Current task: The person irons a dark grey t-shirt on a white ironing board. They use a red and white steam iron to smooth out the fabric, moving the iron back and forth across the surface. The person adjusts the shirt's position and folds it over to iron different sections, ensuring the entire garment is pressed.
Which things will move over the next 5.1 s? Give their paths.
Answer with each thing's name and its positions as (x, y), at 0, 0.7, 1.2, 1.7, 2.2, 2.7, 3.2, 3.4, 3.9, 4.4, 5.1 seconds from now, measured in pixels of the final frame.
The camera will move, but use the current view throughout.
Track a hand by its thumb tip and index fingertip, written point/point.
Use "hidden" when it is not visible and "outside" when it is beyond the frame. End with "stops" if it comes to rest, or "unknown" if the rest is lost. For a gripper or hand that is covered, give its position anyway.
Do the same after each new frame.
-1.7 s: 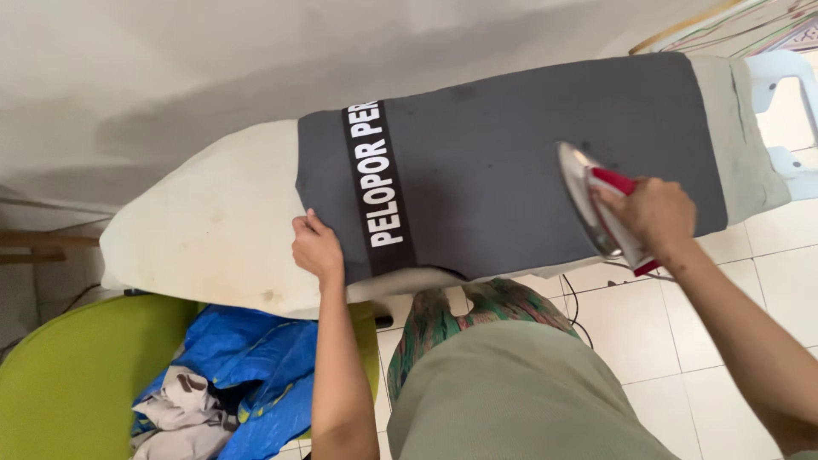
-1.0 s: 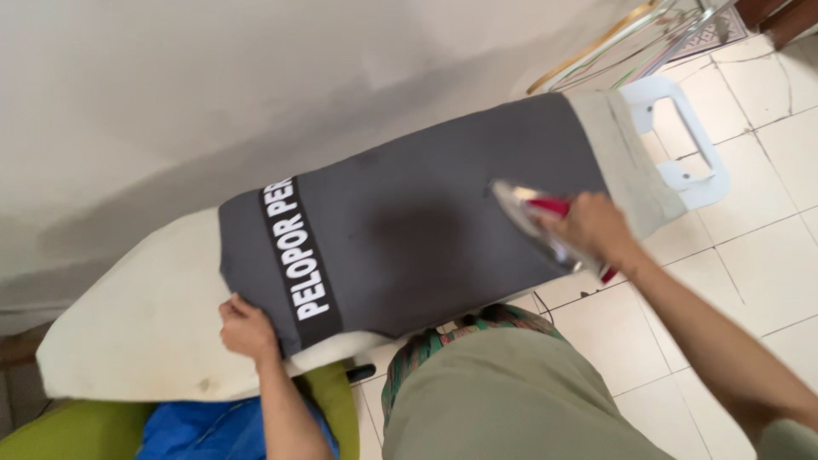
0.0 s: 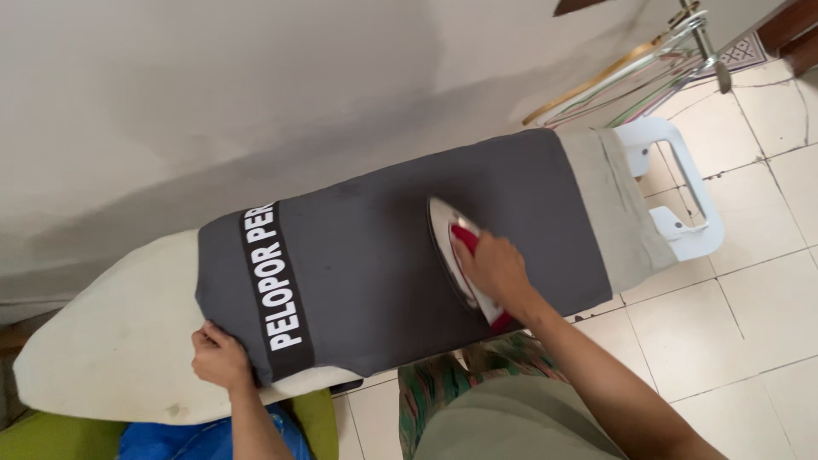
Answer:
red and white steam iron: (467, 261) (551, 189) (357, 251) (233, 286) (307, 267) (306, 258) (387, 242) (425, 246) (437, 235) (538, 197) (577, 201)
left hand: (208, 322)/(215, 332) (190, 313)/(201, 323) (184, 273)/(194, 284) (185, 273)/(193, 279) (181, 273)/(189, 281) (182, 270)/(190, 281) (229, 264)/(204, 256) (341, 250)/(317, 228) (370, 240)/(340, 219) unknown
right hand: (456, 241)/(481, 248) (549, 153)/(569, 177) (339, 232)/(372, 241) (206, 275)/(248, 270) (288, 252)/(326, 261) (285, 246)/(320, 241) (370, 229)/(407, 234) (408, 229)/(439, 232) (418, 220)/(446, 228) (521, 177)/(548, 188) (567, 172)/(590, 190)

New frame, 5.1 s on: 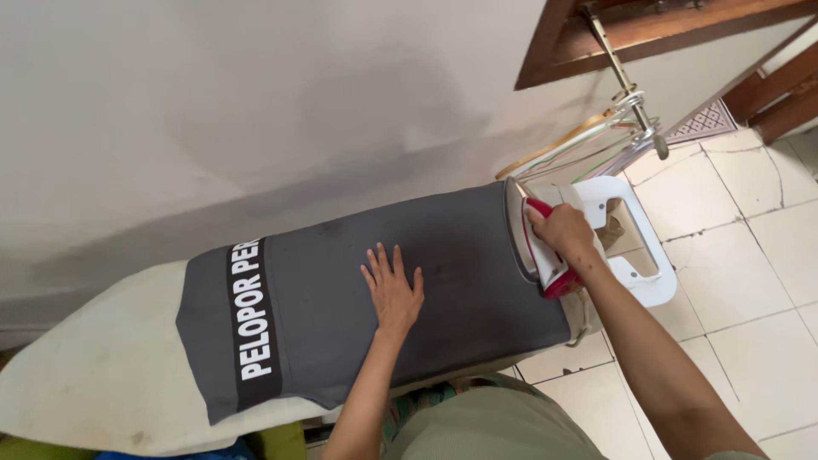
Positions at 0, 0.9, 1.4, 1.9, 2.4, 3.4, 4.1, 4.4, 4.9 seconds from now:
red and white steam iron: (538, 238) (532, 275) (424, 342) (572, 276) (619, 247) (608, 243) stops
dark grey t-shirt with white lettering: (371, 296) (371, 296) (371, 296) (371, 296) (371, 296) (393, 294) (349, 271) (324, 329) (369, 297)
left hand: (417, 269)/(393, 246) (466, 265)/(455, 237) (338, 269)/(338, 249) (507, 282)/(506, 258) (580, 272)/(579, 241) (266, 359)/(236, 354) (97, 302)/(121, 292) (14, 438)/(28, 418) outside
right hand: (527, 211)/(552, 227) (521, 252)/(541, 266) (401, 361)/(435, 349) (564, 254)/(591, 269) (616, 224)/(640, 244) (509, 269)/(546, 250) (505, 175)/(505, 164) (575, 247)/(558, 227) (540, 339)/(555, 342)

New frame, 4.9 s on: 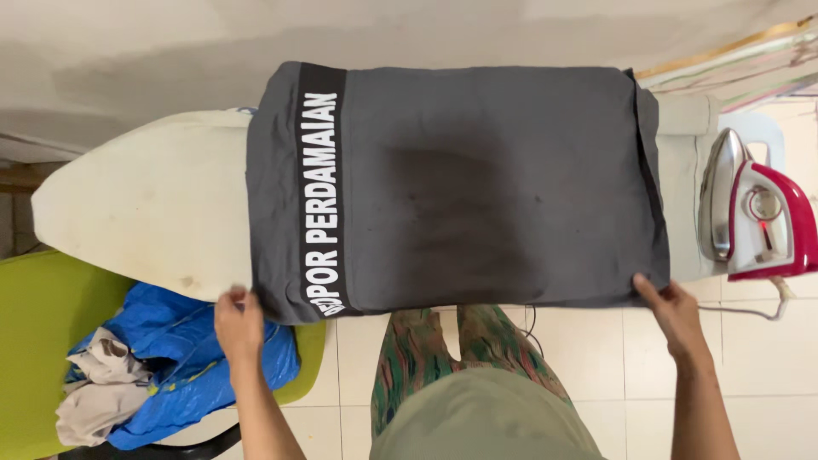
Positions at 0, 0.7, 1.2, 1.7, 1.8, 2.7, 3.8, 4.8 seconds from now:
red and white steam iron: (757, 211) (757, 211) (757, 211) (757, 211) (757, 211) (757, 211) (753, 221) (655, 257)
dark grey t-shirt with white lettering: (460, 189) (469, 225) (471, 195) (507, 204) (489, 190) (493, 206) (483, 211) (486, 214)
left hand: (251, 293)/(241, 294) (235, 341)/(239, 327) (299, 117)/(280, 113) (181, 168)/(174, 163) (236, 131)/(226, 120) (491, 113)/(499, 108) (324, 127)/(316, 117) (674, 115)/(664, 111)
right hand: (634, 282)/(642, 289) (687, 277)/(680, 285) (648, 110)/(682, 102) outside/(809, 135) (776, 103)/(764, 116) (701, 99)/(713, 101) (766, 190)/(773, 220) (673, 240)/(687, 267)

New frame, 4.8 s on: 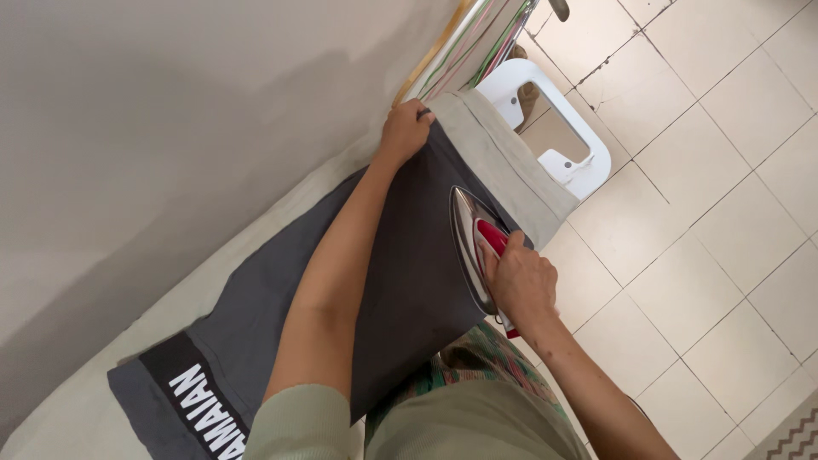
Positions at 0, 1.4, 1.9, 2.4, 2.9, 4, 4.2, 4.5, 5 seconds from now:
red and white steam iron: (486, 256) (448, 178) (455, 190) (495, 246) (459, 169) (386, 225) (357, 258) (406, 194) (333, 362)
dark grey t-shirt with white lettering: (351, 300) (321, 306) (315, 306) (324, 314) (338, 291) (341, 305) (334, 305) stops
left hand: (433, 114)/(425, 114) (392, 126)/(384, 131) (390, 129)/(381, 136) (390, 127)/(383, 135) (331, 196)/(297, 182) (149, 356)/(137, 368) (139, 359)/(134, 369) (131, 355)/(131, 362) (120, 354)/(125, 357)
right hand: (481, 242)/(509, 252) (448, 161)/(479, 159) (459, 172)/(490, 171) (496, 226)/(524, 224) (449, 139)/(481, 133) (380, 185)/(421, 178) (368, 219)/(402, 205) (414, 145)/(456, 145) (351, 306)/(392, 310)

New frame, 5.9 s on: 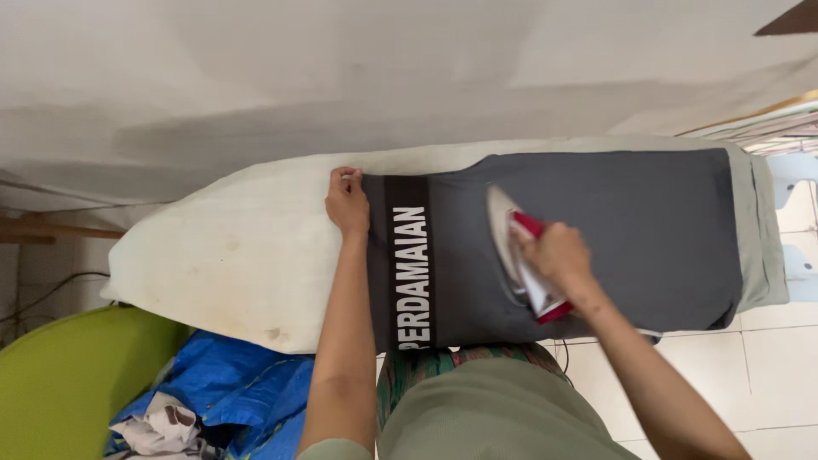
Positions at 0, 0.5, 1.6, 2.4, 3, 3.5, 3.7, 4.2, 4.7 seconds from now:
red and white steam iron: (525, 256) (473, 237) (547, 233) (552, 245) (547, 234) (537, 235) (527, 232) (453, 242) (396, 225)
dark grey t-shirt with white lettering: (543, 249) (548, 253) (528, 261) (529, 260) (532, 258) (536, 263) (541, 259) (541, 259) (524, 249)
left hand: (356, 170)/(354, 175) (365, 171)/(359, 173) (477, 180)/(479, 174) (486, 162)/(481, 164) (481, 164)/(487, 162) (457, 184)/(447, 181) (454, 191)/(438, 185) (349, 200)/(332, 204) (330, 244)/(331, 253)
right hand: (513, 230)/(540, 242) (459, 221)/(489, 221) (538, 216)/(564, 220) (540, 231)/(569, 234) (536, 221)/(562, 225) (521, 220)/(547, 224) (510, 219)/(538, 220) (432, 236)/(459, 226) (372, 223)/(404, 211)

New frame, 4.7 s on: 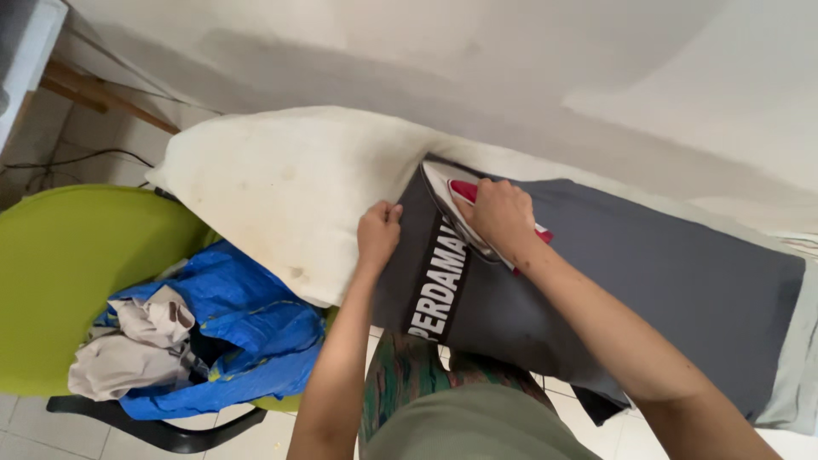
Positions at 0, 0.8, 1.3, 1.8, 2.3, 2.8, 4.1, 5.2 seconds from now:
red and white steam iron: (473, 211) (506, 233) (479, 222) (757, 324) (662, 383) (767, 418) (523, 305) (542, 359)
left hand: (397, 206)/(393, 215) (397, 207)/(393, 220) (400, 207)/(397, 214) (401, 200)/(396, 210) (387, 199)/(379, 206) (376, 241)/(366, 248) (388, 225)/(381, 242) (394, 223)/(384, 236)
right hand: (452, 200)/(484, 201) (489, 223)/(524, 219) (461, 208)/(498, 208) (751, 305)/(791, 325) (645, 367)/(670, 371) (763, 390)/(777, 422) (508, 291)/(536, 297) (528, 359)/(558, 352)

